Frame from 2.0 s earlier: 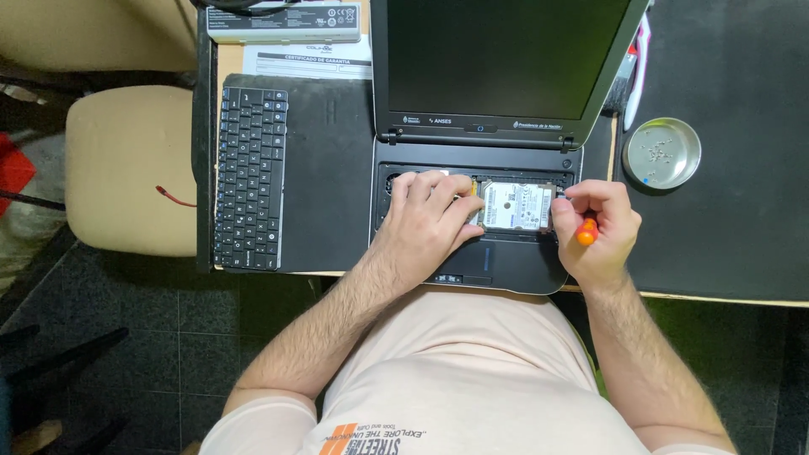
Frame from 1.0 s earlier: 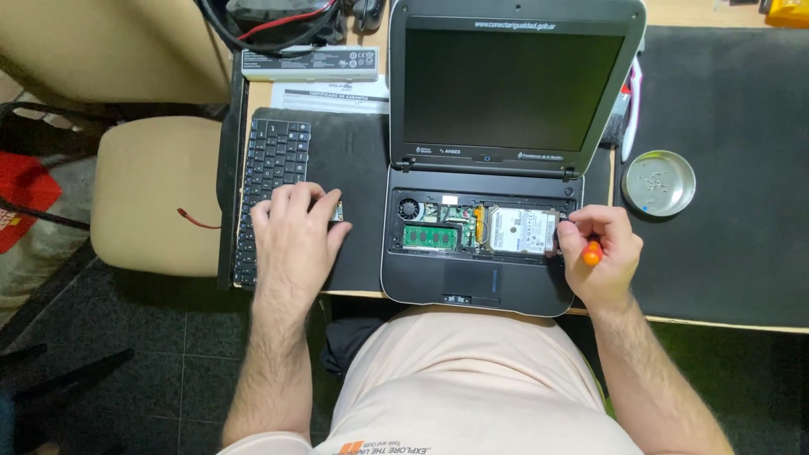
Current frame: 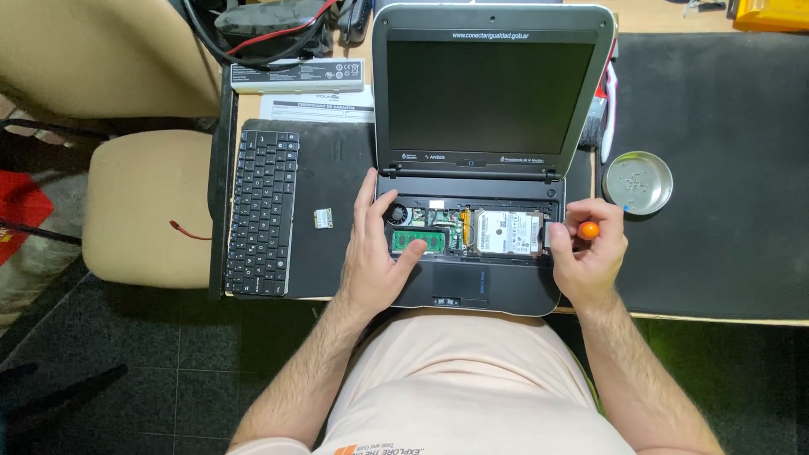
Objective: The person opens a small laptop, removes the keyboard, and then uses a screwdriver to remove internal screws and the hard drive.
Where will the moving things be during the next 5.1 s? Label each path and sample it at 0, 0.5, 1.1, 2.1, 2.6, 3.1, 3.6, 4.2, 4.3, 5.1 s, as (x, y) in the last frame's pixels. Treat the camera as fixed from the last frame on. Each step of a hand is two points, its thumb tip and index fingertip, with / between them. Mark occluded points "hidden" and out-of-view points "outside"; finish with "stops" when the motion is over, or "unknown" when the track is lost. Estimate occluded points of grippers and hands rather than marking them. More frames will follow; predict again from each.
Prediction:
orange-handled screwdriver: (587, 231) (584, 236) (611, 242) (618, 235) (613, 234) (571, 245) (590, 238) (510, 230) (504, 234) (491, 231)
left hand: (427, 240)/(399, 194) (427, 239)/(395, 191) (420, 239)/(386, 183) (415, 271)/(394, 208) (424, 233)/(393, 199) (448, 253)/(408, 196) (454, 264)/(431, 214) (451, 259)/(431, 213) stops
right hand: (558, 221)/(575, 207) (559, 220)/(574, 208) (595, 228)/(586, 242) (588, 225)/(588, 240) (596, 221)/(579, 215) (534, 233)/(563, 246) (565, 223)/(557, 236) (498, 231)/(494, 222) (491, 230)/(491, 225) (487, 229)/(488, 224)

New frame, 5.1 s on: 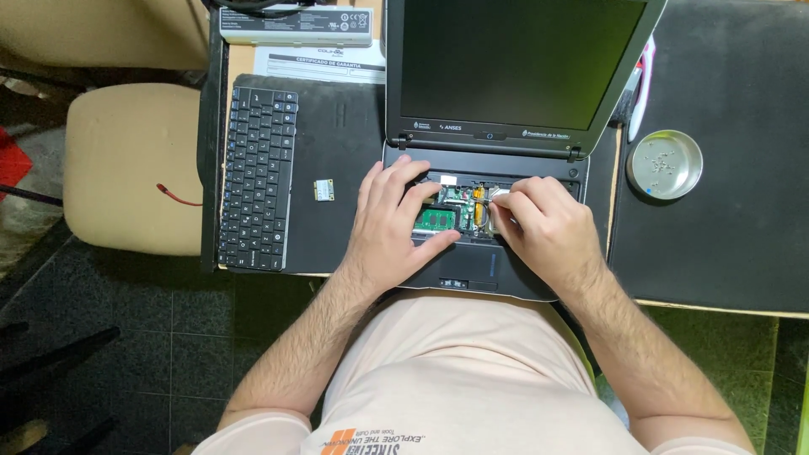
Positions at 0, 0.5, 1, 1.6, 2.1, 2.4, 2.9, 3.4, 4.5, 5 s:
orange-handled screwdriver: (503, 209) (520, 209) (514, 206) (554, 185) (579, 226) (578, 231) (590, 234) (583, 223) (593, 234) (451, 190)
silver hard drive in caddy: (498, 212) (498, 212) (498, 212) (498, 212) (498, 212) (523, 215) (528, 215) (528, 214) (524, 228) (337, 221)
left hand: (459, 233)/(440, 191) (458, 233)/(439, 190) (458, 234)/(440, 190) (458, 233)/(440, 190) (467, 247)/(440, 186) (468, 260)/(445, 175) (468, 259)/(447, 172) (467, 257)/(445, 172) (497, 290)/(470, 194) (370, 248)/(324, 196)
right hand: (499, 206)/(501, 201) (504, 197)/(507, 192) (500, 193)/(502, 188) (534, 179)/(529, 171) (555, 215)/(564, 221) (560, 212)/(564, 225) (573, 206)/(571, 225) (547, 218)/(552, 198) (557, 222)/(561, 166) (406, 204)/(402, 161)

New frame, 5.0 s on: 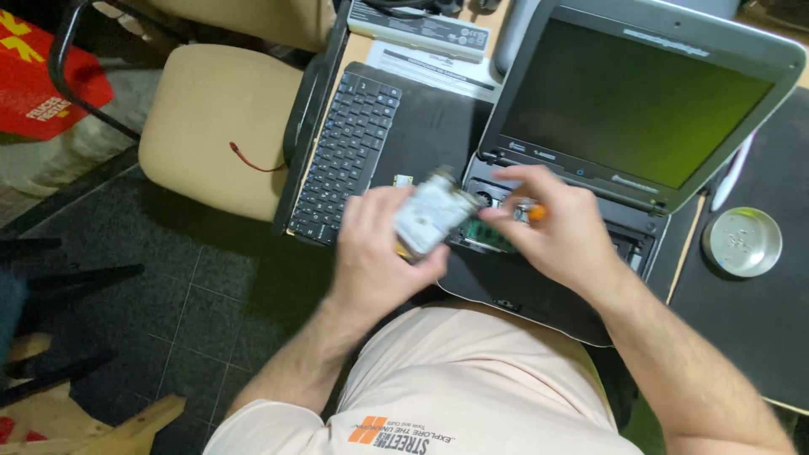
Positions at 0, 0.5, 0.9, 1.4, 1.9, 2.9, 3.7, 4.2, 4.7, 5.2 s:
orange-handled screwdriver: (535, 212) (405, 198) (446, 192) (431, 205) (377, 210) (604, 258) (559, 255) (591, 243) (604, 241) (598, 240)
small wireless card: (403, 183) (415, 186) (425, 188) (404, 206) (357, 211) (365, 205) stops
silver hard drive in caddy: (431, 215) (355, 195) (386, 201) (357, 190) (351, 184) (362, 188) stops
green RAM module: (487, 235) (487, 235) (487, 235) (487, 235) (487, 235) (487, 235) (487, 235) (502, 242) (406, 189) (353, 189)
left hand: (440, 249)/(414, 190) (372, 221)/(331, 173) (402, 230)/(365, 183) (378, 216)/(333, 178) (368, 224)/(342, 192) (473, 222)/(473, 198) (466, 218)/(476, 200) (497, 236)/(490, 235) (394, 195)/(396, 200) (340, 188)/(335, 198)
right hand: (487, 215)/(493, 174) (419, 199)/(413, 188) (438, 207)/(445, 189) (414, 221)/(422, 199) (374, 225)/(374, 201) (577, 257)/(606, 240) (538, 252)/(555, 237) (577, 240)/(591, 224) (599, 235)/(609, 226) (596, 233)/(609, 226)

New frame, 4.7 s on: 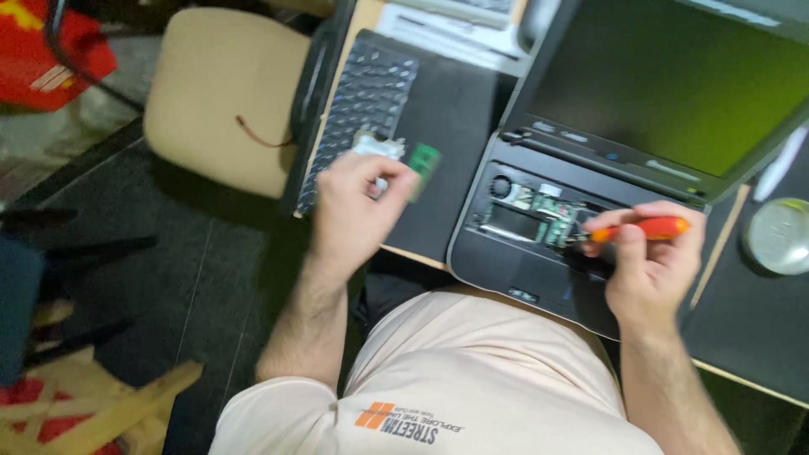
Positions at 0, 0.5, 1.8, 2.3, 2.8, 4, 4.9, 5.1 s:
orange-handled screwdriver: (636, 231) (629, 230) (625, 232) (682, 248) (750, 275) (757, 281) (774, 299) (772, 300)
green RAM module: (421, 169) (361, 168) stops
small dark gray laptop: (607, 167) (607, 167) (607, 167) (607, 167) (607, 167) (615, 166) (627, 168) (628, 169)
left hand: (408, 177)/(409, 182) (350, 167)/(344, 177) (356, 175)/(347, 175) (498, 227)/(466, 241) (498, 203)/(490, 172) (527, 213)/(499, 146) (517, 244)/(500, 179) (505, 247)/(498, 178)
right hand: (631, 225)/(643, 215) (628, 222)/(642, 214) (624, 223)/(636, 217) (689, 240)/(675, 224) (771, 263)/(738, 253) (785, 281)/(737, 259) outside/(758, 273) outside/(756, 276)

